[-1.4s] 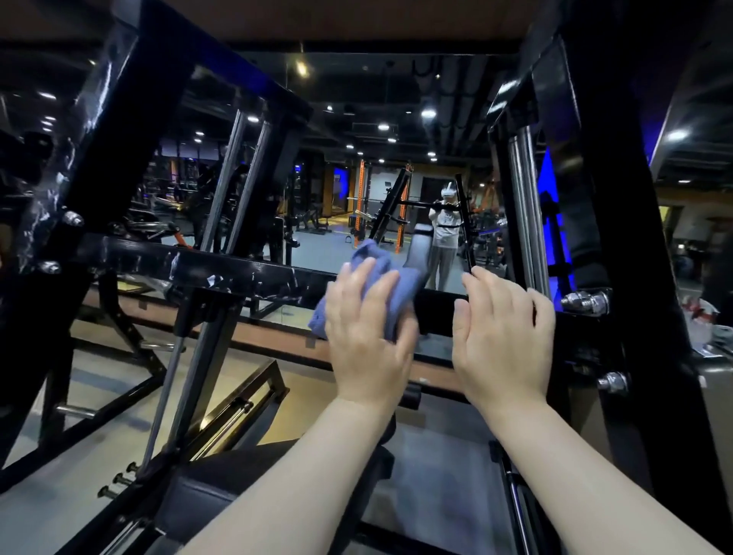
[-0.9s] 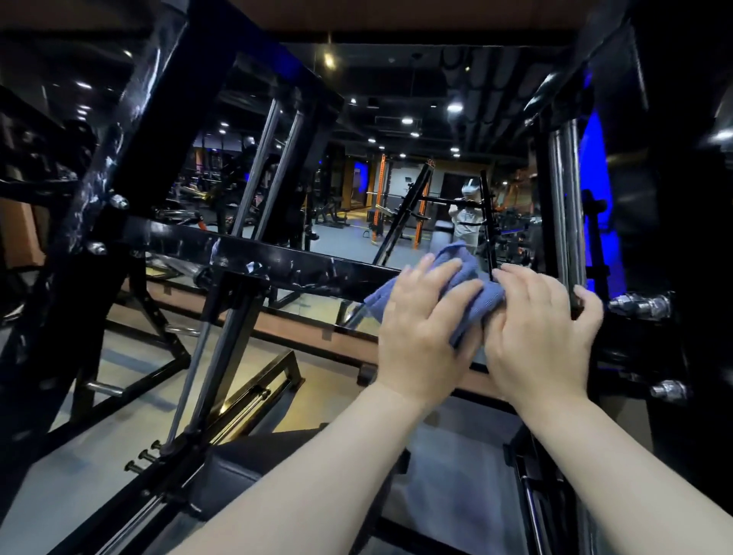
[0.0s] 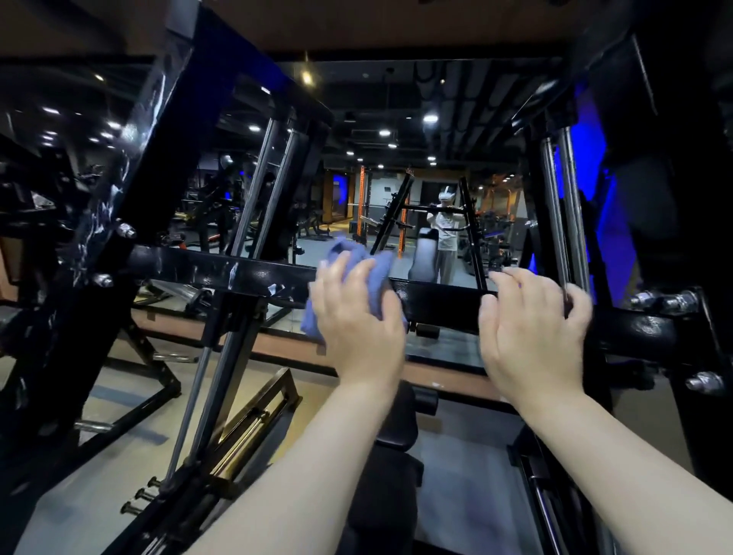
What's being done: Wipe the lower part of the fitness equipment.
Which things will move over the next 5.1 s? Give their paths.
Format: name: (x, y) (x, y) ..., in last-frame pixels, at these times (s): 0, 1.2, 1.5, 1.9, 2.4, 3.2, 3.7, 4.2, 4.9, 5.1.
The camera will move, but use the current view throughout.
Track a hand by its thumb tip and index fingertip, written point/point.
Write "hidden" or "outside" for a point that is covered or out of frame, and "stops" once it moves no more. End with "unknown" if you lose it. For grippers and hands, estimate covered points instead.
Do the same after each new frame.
blue cleaning cloth: (348, 285) (380, 298) (302, 290) (304, 288) (309, 287) (380, 290) (302, 290) (279, 285) (263, 284) (236, 277)
left hand: (388, 290)/(372, 261) (405, 320)/(396, 285) (326, 286)/(309, 261) (325, 289)/(305, 260) (328, 292)/(310, 260) (408, 313)/(396, 275) (332, 299)/(321, 263) (310, 299)/(296, 263) (286, 294)/(279, 260) (252, 273)/(239, 246)
right hand: (497, 295)/(500, 276) (453, 299)/(462, 273) (454, 298)/(460, 278) (453, 297)/(461, 274) (451, 295)/(458, 273) (456, 299)/(465, 275) (454, 294)/(459, 273) (381, 289)/(392, 265) stops

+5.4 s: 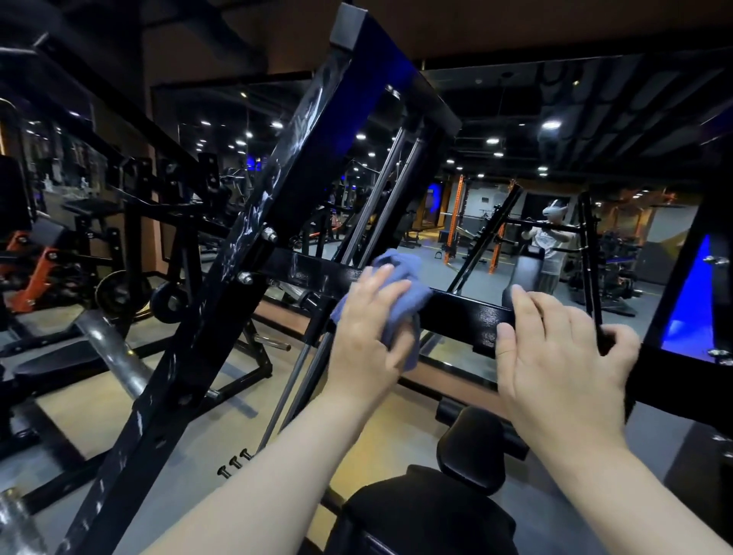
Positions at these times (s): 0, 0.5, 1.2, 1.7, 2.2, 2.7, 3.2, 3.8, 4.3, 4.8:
blue cleaning cloth: (386, 301) (345, 286) (305, 274) (326, 276) (348, 281) (367, 288) (396, 296) (404, 296) (383, 286) (349, 281)
left hand: (405, 321)/(402, 281) (356, 294)/(349, 261) (319, 275)/(309, 247) (340, 285)/(333, 256) (368, 292)/(359, 261) (386, 299)/(375, 267) (417, 301)/(404, 269) (426, 304)/(416, 267) (405, 287)/(394, 255) (364, 282)/(350, 254)
right hand: (517, 324)/(533, 289) (450, 304)/(467, 274) (450, 307)/(467, 276) (448, 306)/(464, 275) (448, 308)/(461, 277) (509, 321)/(525, 297) (529, 320)/(542, 298) (560, 326)/(568, 320) (563, 323)/(569, 321) (560, 322)/(564, 315)

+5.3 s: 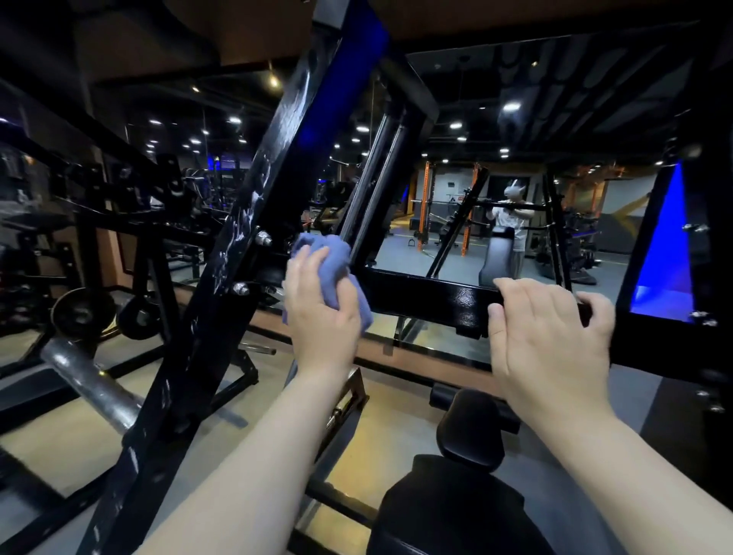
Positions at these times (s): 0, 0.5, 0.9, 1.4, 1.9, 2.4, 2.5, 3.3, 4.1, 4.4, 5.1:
blue cleaning cloth: (325, 278) (328, 277) (294, 276) (382, 288) (599, 318) outside outside outside (507, 302) (447, 293) (305, 263)
left hand: (341, 282)/(325, 249) (348, 298)/(345, 257) (310, 278)/(296, 253) (410, 294)/(393, 258) (554, 296)/(565, 252) (489, 292)/(488, 283) (481, 294)/(480, 284) (498, 302)/(499, 282) (383, 290)/(390, 260) (361, 294)/(365, 257) (264, 289)/(268, 259)
right hand: (510, 304)/(514, 284) (501, 306)/(511, 284) (490, 305)/(500, 282) (578, 339)/(580, 286) (552, 335)/(594, 274) outside outside outside (513, 313)/(526, 279) (446, 305)/(453, 268) (312, 278)/(303, 248)

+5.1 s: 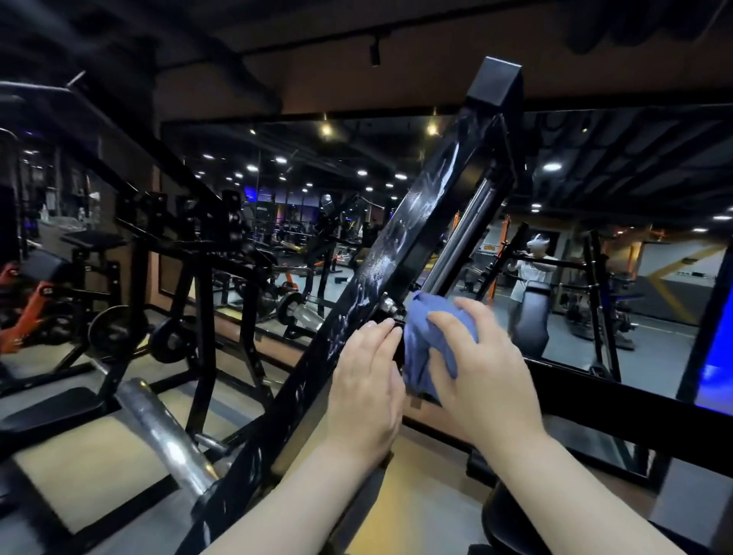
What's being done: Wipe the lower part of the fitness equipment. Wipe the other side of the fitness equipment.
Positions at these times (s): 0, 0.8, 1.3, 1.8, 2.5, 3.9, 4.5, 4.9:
blue cleaning cloth: (438, 340) (391, 236) (389, 240) (398, 236) (383, 242) (462, 106) (425, 182) (447, 151)
left hand: (389, 363)/(391, 329) (348, 331)/(330, 307) (340, 328)/(329, 304) (341, 330)/(325, 304) (359, 310)/(340, 288) (408, 247)/(375, 230) stops
right hand: (443, 356)/(438, 324) (398, 244)/(388, 228) (384, 247)/(379, 224) (385, 254)/(384, 233) (378, 261)/(371, 248) (465, 133)/(461, 121) (422, 193)/(417, 192) (460, 162)/(451, 161)

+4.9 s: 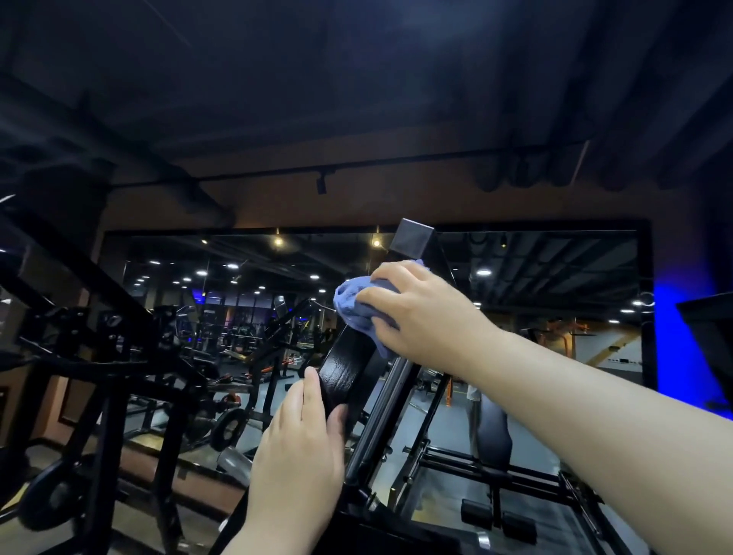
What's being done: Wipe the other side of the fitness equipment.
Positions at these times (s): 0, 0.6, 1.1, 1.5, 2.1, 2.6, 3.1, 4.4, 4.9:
blue cleaning cloth: (373, 303) (362, 322) (338, 351) (303, 406) (277, 470) (259, 501) outside outside outside
left hand: (338, 411)/(308, 383) (309, 454)/(282, 414) (279, 502)/(258, 451) (255, 515)/(222, 455) (279, 481)/(254, 449) (281, 496)/(266, 463) (245, 551)/(239, 513) outside outside
right hand: (386, 316)/(379, 311) (364, 331)/(363, 323) (338, 366)/(338, 358) (297, 430)/(303, 418) (323, 382)/(318, 359) (291, 417)/(298, 391) (259, 471)/(265, 429) (236, 521)/(243, 466) (219, 546)/(230, 488)

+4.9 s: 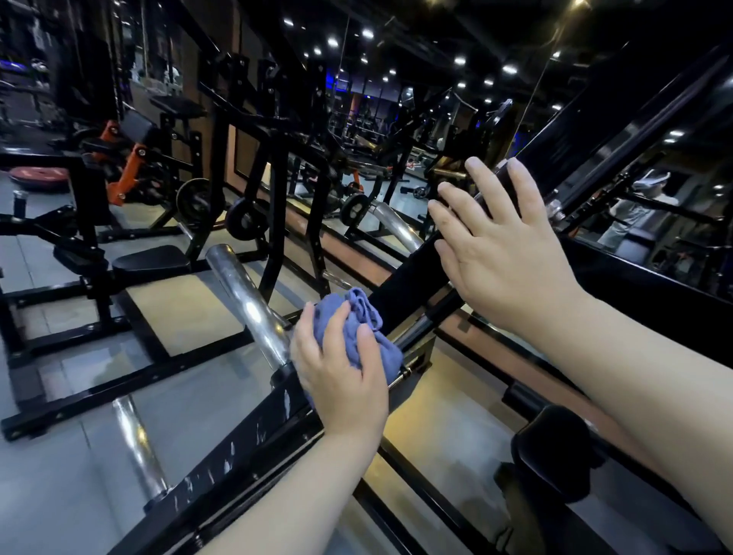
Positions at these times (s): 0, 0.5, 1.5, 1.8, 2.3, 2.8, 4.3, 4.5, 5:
blue cleaning cloth: (352, 335) (341, 359) (331, 355) (336, 348) (310, 364) (286, 391) (251, 430) (287, 396) (265, 411)
left hand: (362, 328)/(351, 303) (352, 356)/(344, 330) (346, 348)/(340, 327) (350, 332)/(346, 315) (330, 352)/(327, 334) (300, 377)/(295, 362) (258, 425)/(253, 410) (302, 389)/(298, 373) (279, 403)/(275, 385)
right hand: (445, 233)/(449, 196) (413, 266)/(416, 230) (384, 292)/(396, 257) (384, 287)/(403, 266) (368, 301)/(388, 278) (349, 324)/(366, 293) (320, 345)/(344, 324) (319, 347)/(341, 322) (312, 355)/(334, 330)

